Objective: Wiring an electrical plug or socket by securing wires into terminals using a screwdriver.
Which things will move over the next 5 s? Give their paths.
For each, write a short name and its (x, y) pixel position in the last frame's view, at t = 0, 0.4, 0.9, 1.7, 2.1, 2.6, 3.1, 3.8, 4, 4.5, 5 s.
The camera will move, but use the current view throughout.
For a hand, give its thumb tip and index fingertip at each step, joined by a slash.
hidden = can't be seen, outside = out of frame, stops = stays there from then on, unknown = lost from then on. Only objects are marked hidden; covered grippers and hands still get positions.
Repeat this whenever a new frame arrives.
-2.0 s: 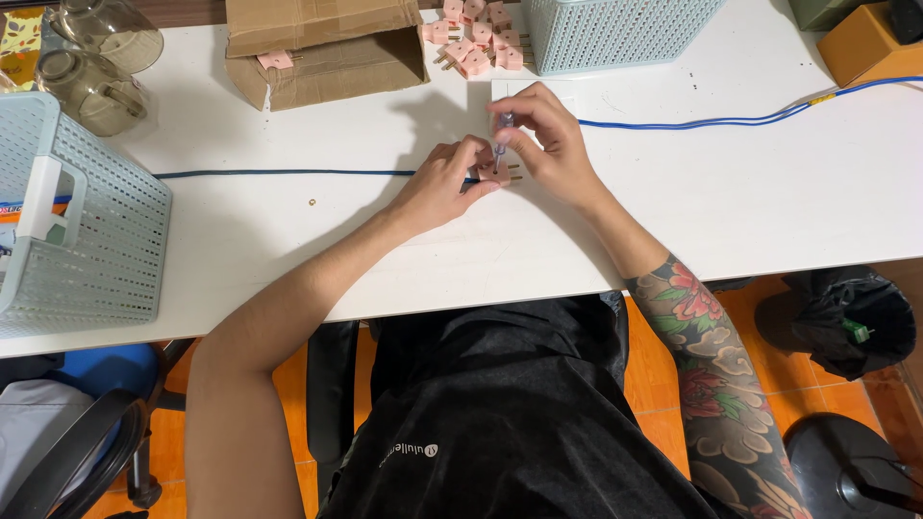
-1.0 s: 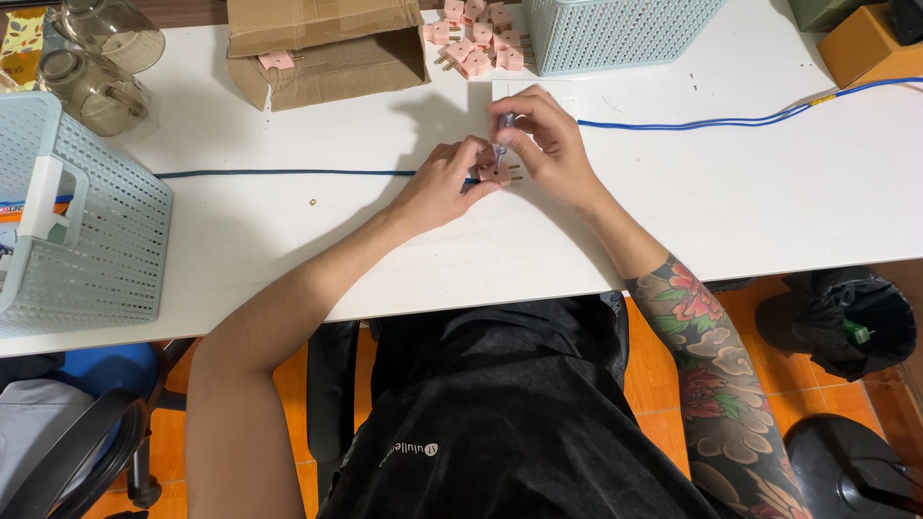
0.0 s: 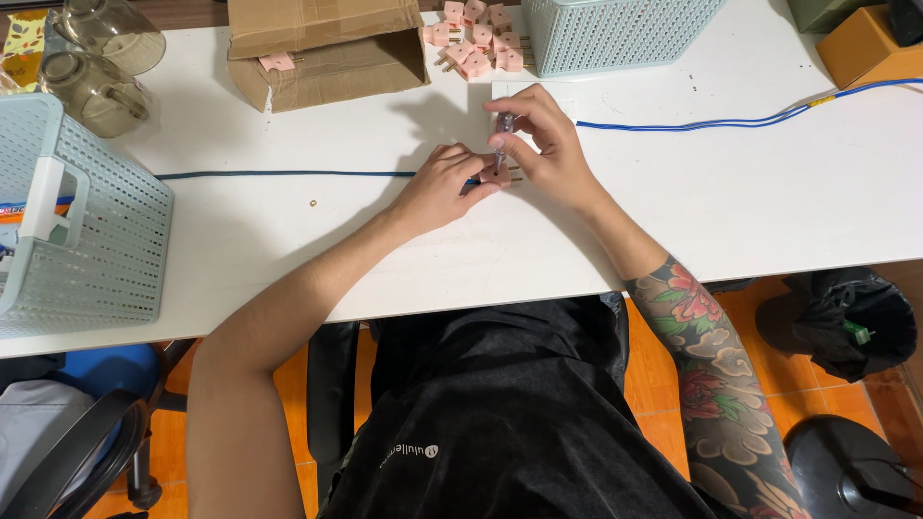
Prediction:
clear-handled screwdriver: (502, 140) (502, 137) (529, 112) (535, 174) (507, 180) (529, 146) (521, 170) (544, 148) (541, 145) (536, 104) (510, 138)
pink plug body with prongs: (496, 177) (496, 176) (496, 172) (453, 129) (451, 126) (455, 134) (489, 173) (492, 180) stops
pink plug cover: (493, 173) (495, 173) (494, 169) (452, 126) (449, 124) (453, 132) (491, 169) (509, 146) (506, 160) stops
left hand: (497, 188)/(496, 173) (494, 196)/(482, 175) (488, 178)/(490, 165) (428, 111)/(439, 96) (428, 111)/(438, 93) (435, 117)/(444, 100) (480, 170)/(487, 145) (485, 198)/(478, 132) (491, 197)/(492, 155) (496, 191)/(493, 177) (497, 195)/(491, 167)
right hand: (494, 137)/(487, 109) (499, 132)/(490, 106) (538, 99)/(538, 60) (519, 180)/(495, 184) (504, 181)/(463, 172) (507, 146)/(485, 137) (489, 185)/(491, 163) (500, 164)/(508, 139) (504, 165)/(508, 137) (522, 116)/(518, 85) (511, 133)/(496, 111)

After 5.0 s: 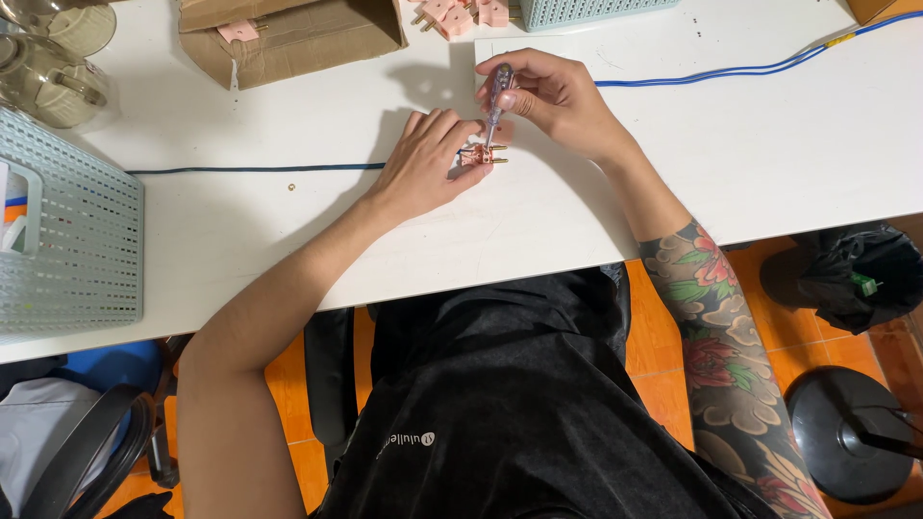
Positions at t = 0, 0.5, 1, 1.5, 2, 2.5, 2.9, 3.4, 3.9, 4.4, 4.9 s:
clear-handled screwdriver: (496, 104) (498, 107) (499, 107) (499, 107) (498, 109) (494, 110) (497, 109) (495, 110) (493, 102) (511, 78) (502, 86)
small pink cord clamp: (470, 154) (470, 154) hidden hidden hidden hidden hidden hidden hidden (424, 116) (425, 118)
left hand: (487, 166)/(479, 135) (488, 166)/(478, 153) (486, 166)/(484, 144) (488, 164)/(484, 146) (484, 164)/(481, 151) (483, 164)/(480, 152) (485, 164)/(479, 153) (485, 162)/(481, 151) (485, 161)/(481, 153) (443, 128)/(444, 118) (436, 136)/(436, 114)
right hand: (497, 98)/(480, 73) (495, 104)/(486, 79) (494, 110)/(491, 77) (494, 112)/(488, 81) (494, 111)/(487, 83) (490, 108)/(477, 79) (495, 104)/(480, 77) (491, 104)/(475, 77) (492, 99)/(479, 57) (512, 63)/(513, 22) (498, 79)/(496, 42)

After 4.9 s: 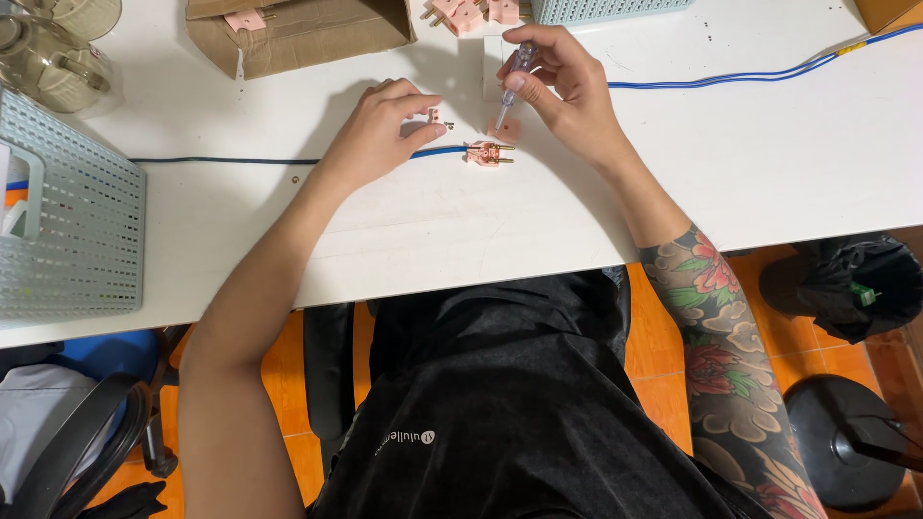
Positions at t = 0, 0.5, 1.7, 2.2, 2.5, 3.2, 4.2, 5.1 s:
clear-handled screwdriver: (513, 84) (507, 97) (502, 105) stops
left hand: (443, 133)/(443, 110) (481, 162)/(486, 157) stops
right hand: (509, 76)/(509, 39) (502, 91)/(496, 57) (507, 93)/(489, 69) (499, 101)/(488, 73) (500, 99)/(489, 74) (508, 86)/(487, 66) (505, 92)/(487, 63) (501, 94)/(488, 70)

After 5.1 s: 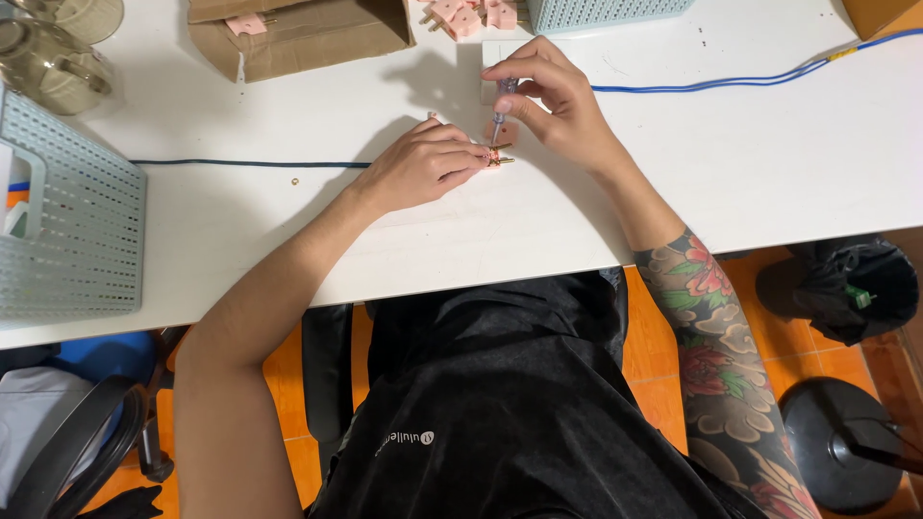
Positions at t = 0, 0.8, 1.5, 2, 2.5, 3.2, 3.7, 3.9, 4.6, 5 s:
right hand: (499, 97)/(486, 73) (502, 94)/(485, 69) (496, 101)/(491, 60) (490, 113)/(489, 78) (482, 128)/(494, 84) (481, 130)/(496, 85) (481, 130)/(495, 86) (481, 130)/(496, 86) (482, 133)/(499, 87) (487, 120)/(493, 83)

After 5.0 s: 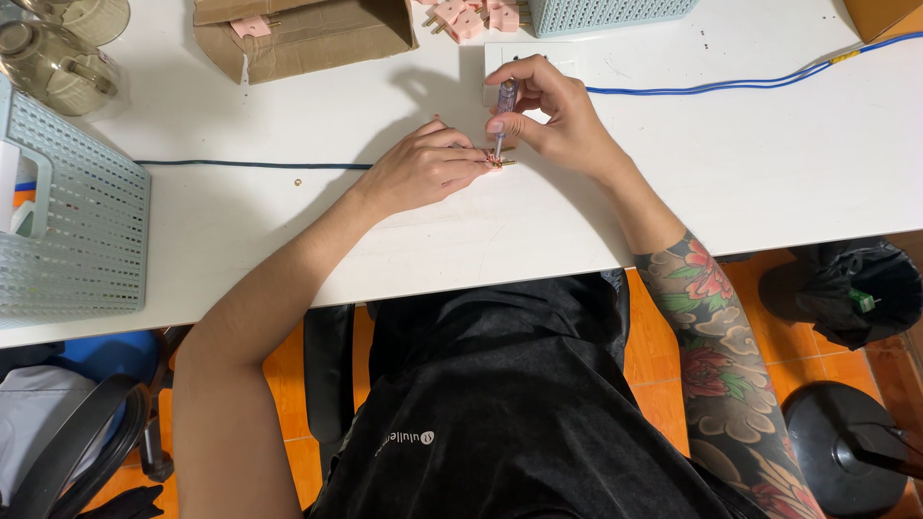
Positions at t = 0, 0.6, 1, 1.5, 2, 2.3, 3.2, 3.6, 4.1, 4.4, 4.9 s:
clear-handled screwdriver: (503, 115) (504, 119) (506, 118) (507, 112) (503, 125) (504, 124) (503, 125) (507, 120) (505, 126) (507, 125) (521, 93)
right hand: (489, 122)/(494, 85) (505, 114)/(480, 86) (503, 110)/(485, 85) (499, 115)/(491, 80) (506, 112)/(488, 100) (507, 113)/(489, 94) (504, 111)/(490, 100) (511, 103)/(492, 89) (506, 108)/(492, 89) (506, 108)/(492, 92) (536, 72)/(517, 44)

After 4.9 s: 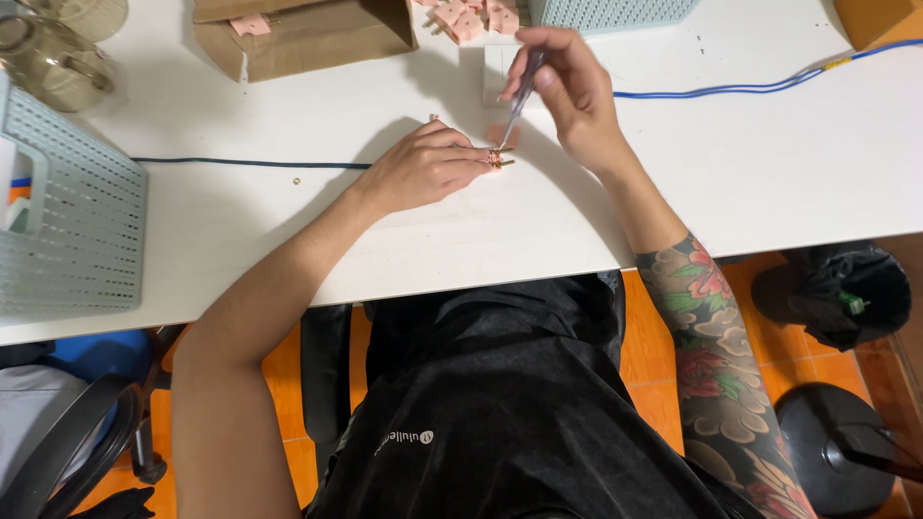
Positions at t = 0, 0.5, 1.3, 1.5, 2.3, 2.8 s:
clear-handled screwdriver: (521, 95) (523, 132) (523, 136) (523, 133) (522, 140) (523, 142)
left hand: (478, 169)/(492, 168) (479, 167)/(479, 155) (478, 168)/(477, 148) (478, 169)/(477, 150) (477, 163)/(473, 148) (471, 159)/(468, 144)
right hand: (536, 75)/(516, 46) (489, 152)/(493, 148) (492, 162)/(491, 151) (491, 156)/(497, 144) (486, 176)/(495, 150) (489, 175)/(492, 153)

